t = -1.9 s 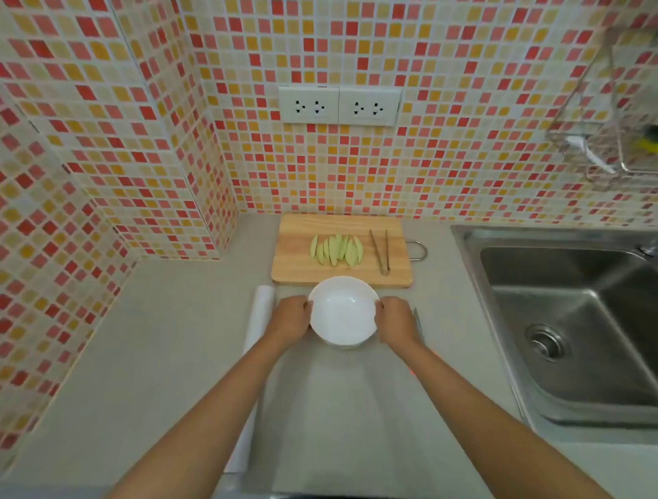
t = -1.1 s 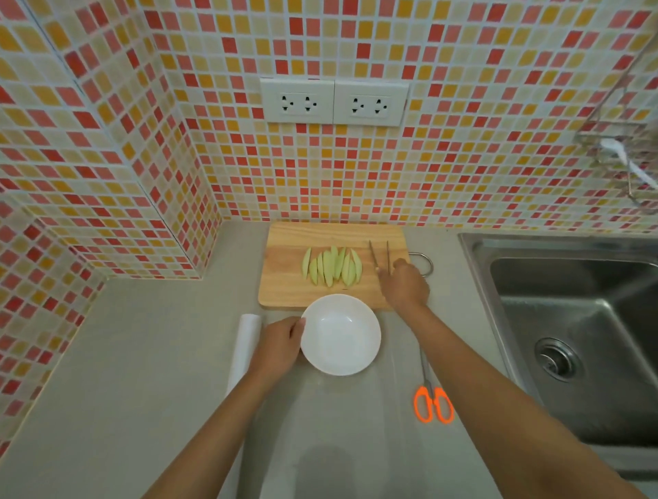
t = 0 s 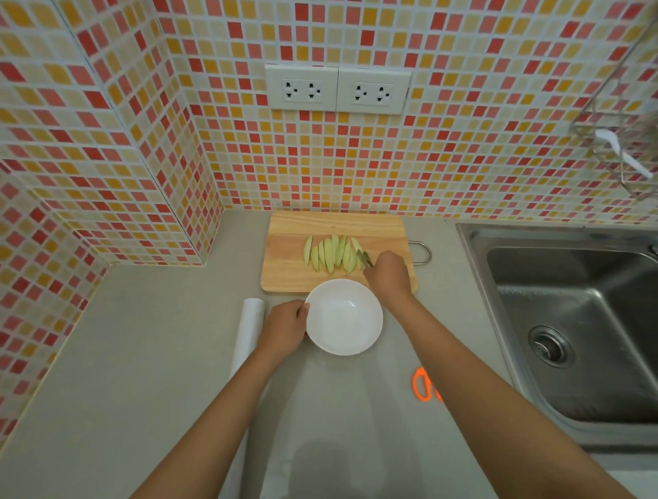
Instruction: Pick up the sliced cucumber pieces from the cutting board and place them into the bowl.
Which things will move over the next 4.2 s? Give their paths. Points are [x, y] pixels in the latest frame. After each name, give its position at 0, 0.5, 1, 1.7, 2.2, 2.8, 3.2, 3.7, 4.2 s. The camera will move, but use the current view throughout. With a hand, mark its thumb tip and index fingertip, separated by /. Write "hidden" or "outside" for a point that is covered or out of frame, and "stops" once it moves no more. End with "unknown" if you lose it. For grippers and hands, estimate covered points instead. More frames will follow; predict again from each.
small metal tongs: [366, 259] [356, 314] [347, 262] [357, 259] [370, 266] [349, 309] [353, 258] [355, 288] [340, 252]
cucumber slice: [359, 251] [349, 320] stops
cucumber slice: [353, 258] [353, 258] [353, 258] [356, 255] [366, 262] [343, 326] [332, 323] stops
cucumber slice: [347, 256] [347, 256] [347, 256] [347, 256] [347, 256] [347, 256] [352, 257] [347, 293] [340, 318]
right hand: [375, 273]/[377, 276] [367, 327]/[384, 334] [355, 271]/[357, 271] [362, 269]/[369, 271] [381, 278]/[381, 281] [359, 316]/[374, 329] [363, 271]/[360, 271] [365, 301]/[377, 312] [345, 260]/[352, 266]

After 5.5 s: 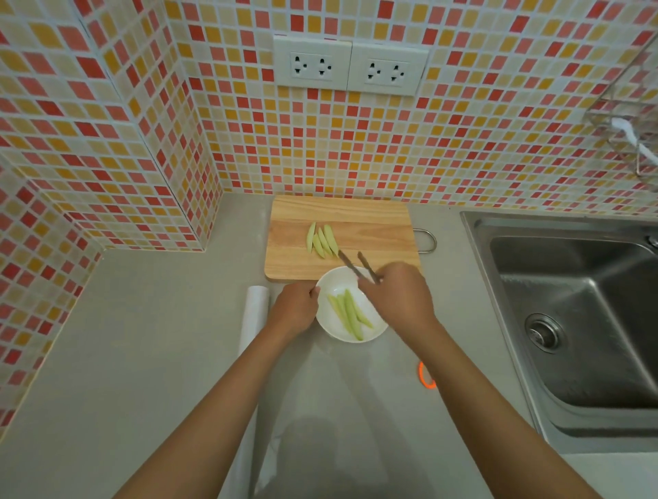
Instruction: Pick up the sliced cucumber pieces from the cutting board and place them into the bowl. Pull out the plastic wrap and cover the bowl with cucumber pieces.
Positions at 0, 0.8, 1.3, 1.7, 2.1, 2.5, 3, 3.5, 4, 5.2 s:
small metal tongs: [361, 269] [340, 245] [360, 283] [369, 299] [309, 245] [317, 242] [329, 240] [371, 304] [392, 243] [396, 246]
pair of cucumber slices: [328, 240] [345, 235] [363, 271] [359, 305] hidden hidden hidden hidden hidden hidden
pair of cucumber slices: [315, 240] [315, 240] [315, 240] [315, 240] [311, 236] [314, 232] [322, 231] [359, 291] hidden hidden
left hand: [314, 285]/[320, 300] [314, 285]/[318, 295] [314, 284]/[319, 296] [315, 285]/[319, 300] [314, 286]/[317, 297] [311, 285]/[314, 305] [307, 290]/[313, 310] [307, 292]/[317, 309] [313, 288]/[322, 304] [314, 299]/[319, 316]
right hand: [364, 281]/[383, 295] [350, 255]/[350, 260] [372, 290]/[384, 295] [373, 300]/[398, 297] [315, 252]/[322, 255] [332, 252]/[328, 253] [336, 250]/[343, 252] [390, 319]/[401, 327] [396, 256]/[404, 271] [394, 305]/[396, 328]

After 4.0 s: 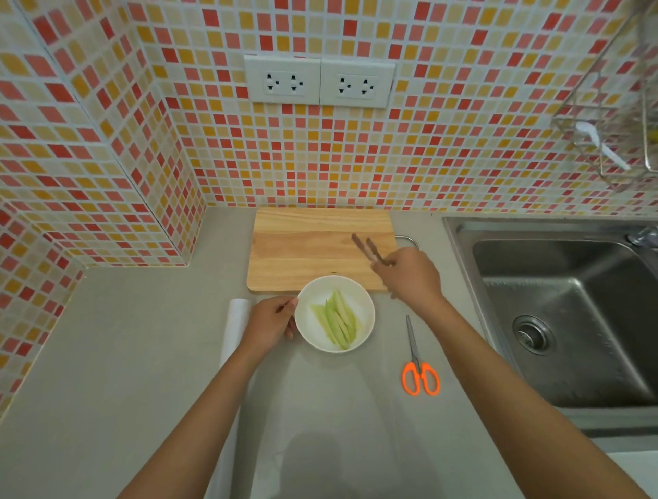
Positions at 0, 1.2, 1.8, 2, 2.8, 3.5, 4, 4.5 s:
white bowl: [334, 314] [335, 323] [336, 376] [336, 378] [335, 387] stops
roll of plastic wrap: [228, 397] [228, 397] [228, 397] [228, 397] [227, 405] [256, 381] [295, 380] [297, 372]
left hand: [293, 298]/[302, 315] [294, 310]/[300, 327] [292, 341]/[299, 358] [293, 341]/[300, 358] [232, 351]/[218, 360] [262, 326]/[261, 346] [304, 317]/[297, 319] [294, 307]/[303, 318]
right hand: [373, 264]/[382, 278] [375, 312]/[376, 335] [378, 340]/[382, 368] [379, 341]/[382, 370] [385, 327]/[390, 361] [346, 269]/[342, 287] [333, 252]/[328, 273] [326, 266]/[321, 297]

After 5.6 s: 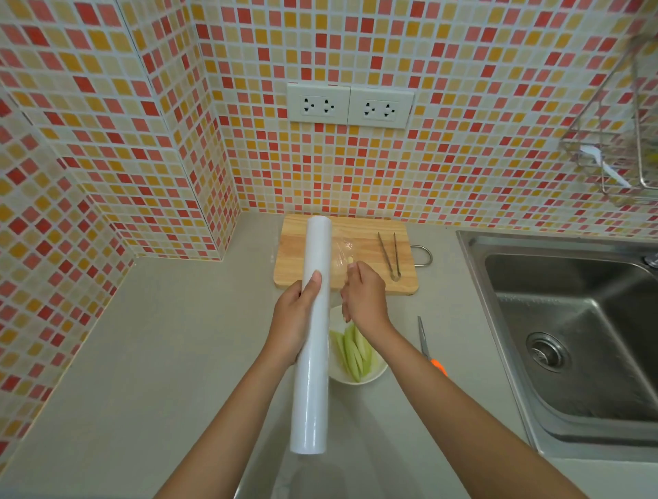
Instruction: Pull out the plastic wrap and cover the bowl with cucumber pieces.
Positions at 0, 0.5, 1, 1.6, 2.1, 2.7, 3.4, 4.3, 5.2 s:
roll of plastic wrap: [315, 327] [317, 323] [317, 314] [315, 308] [310, 303] [314, 301] [312, 297] [306, 296] [306, 299]
left hand: [319, 272]/[327, 293] [310, 268]/[317, 292] [308, 258]/[319, 282] [306, 255]/[313, 277] [297, 250]/[309, 271] [303, 247]/[310, 267] [299, 245]/[313, 262] [295, 246]/[302, 271] [305, 249]/[312, 269]
right hand: [354, 261]/[350, 284] [341, 275]/[342, 297] [341, 281]/[342, 305] [339, 291]/[340, 310] [328, 300]/[328, 323] [332, 290]/[331, 309] [322, 302]/[328, 298] [330, 306]/[335, 328] [344, 299]/[339, 323]

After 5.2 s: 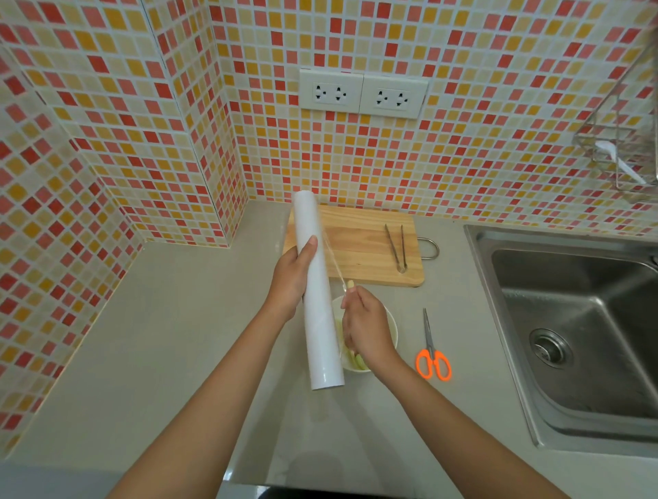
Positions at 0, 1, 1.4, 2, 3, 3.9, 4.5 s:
roll of plastic wrap: [316, 286] [315, 281] [317, 291] [323, 297] [332, 307] [321, 304] [323, 302]
left hand: [314, 237]/[321, 256] [315, 232]/[318, 250] [318, 241]/[326, 255] [321, 245]/[334, 264] [344, 266]/[351, 264] [327, 262]/[336, 264] [323, 257]/[332, 268]
right hand: [352, 288]/[346, 311] [351, 270]/[338, 306] [365, 245]/[354, 271] [356, 269]/[352, 290] [361, 220]/[364, 237] [390, 218]/[382, 232] [361, 264]/[357, 281]

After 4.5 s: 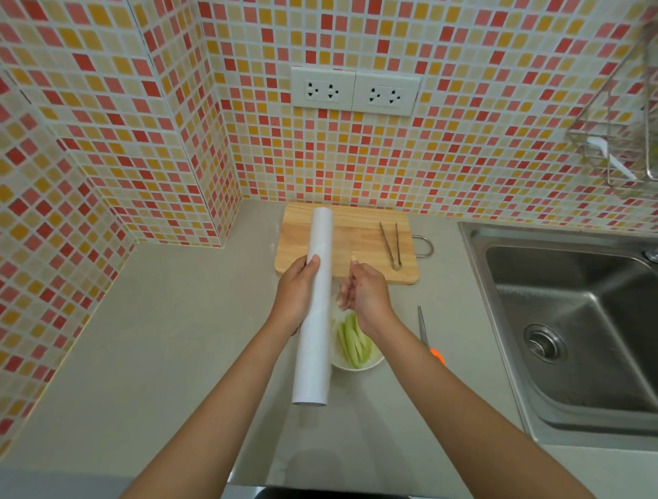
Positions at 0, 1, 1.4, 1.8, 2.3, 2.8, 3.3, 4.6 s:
roll of plastic wrap: [317, 301] [330, 315] [319, 318] [311, 316] [303, 323] [298, 326] [295, 328] [293, 331]
left hand: [317, 256]/[326, 267] [348, 291]/[341, 287] [341, 278]/[336, 290] [319, 277]/[325, 289] [314, 288]/[316, 293] [311, 288]/[305, 291] [304, 291]/[303, 283] [312, 294]/[297, 288]
right hand: [355, 263]/[351, 280] [399, 268]/[391, 278] [402, 271]/[395, 284] [415, 273]/[410, 288] [421, 284]/[418, 298] [422, 292]/[420, 305] [419, 292]/[417, 307] [416, 298]/[415, 312]

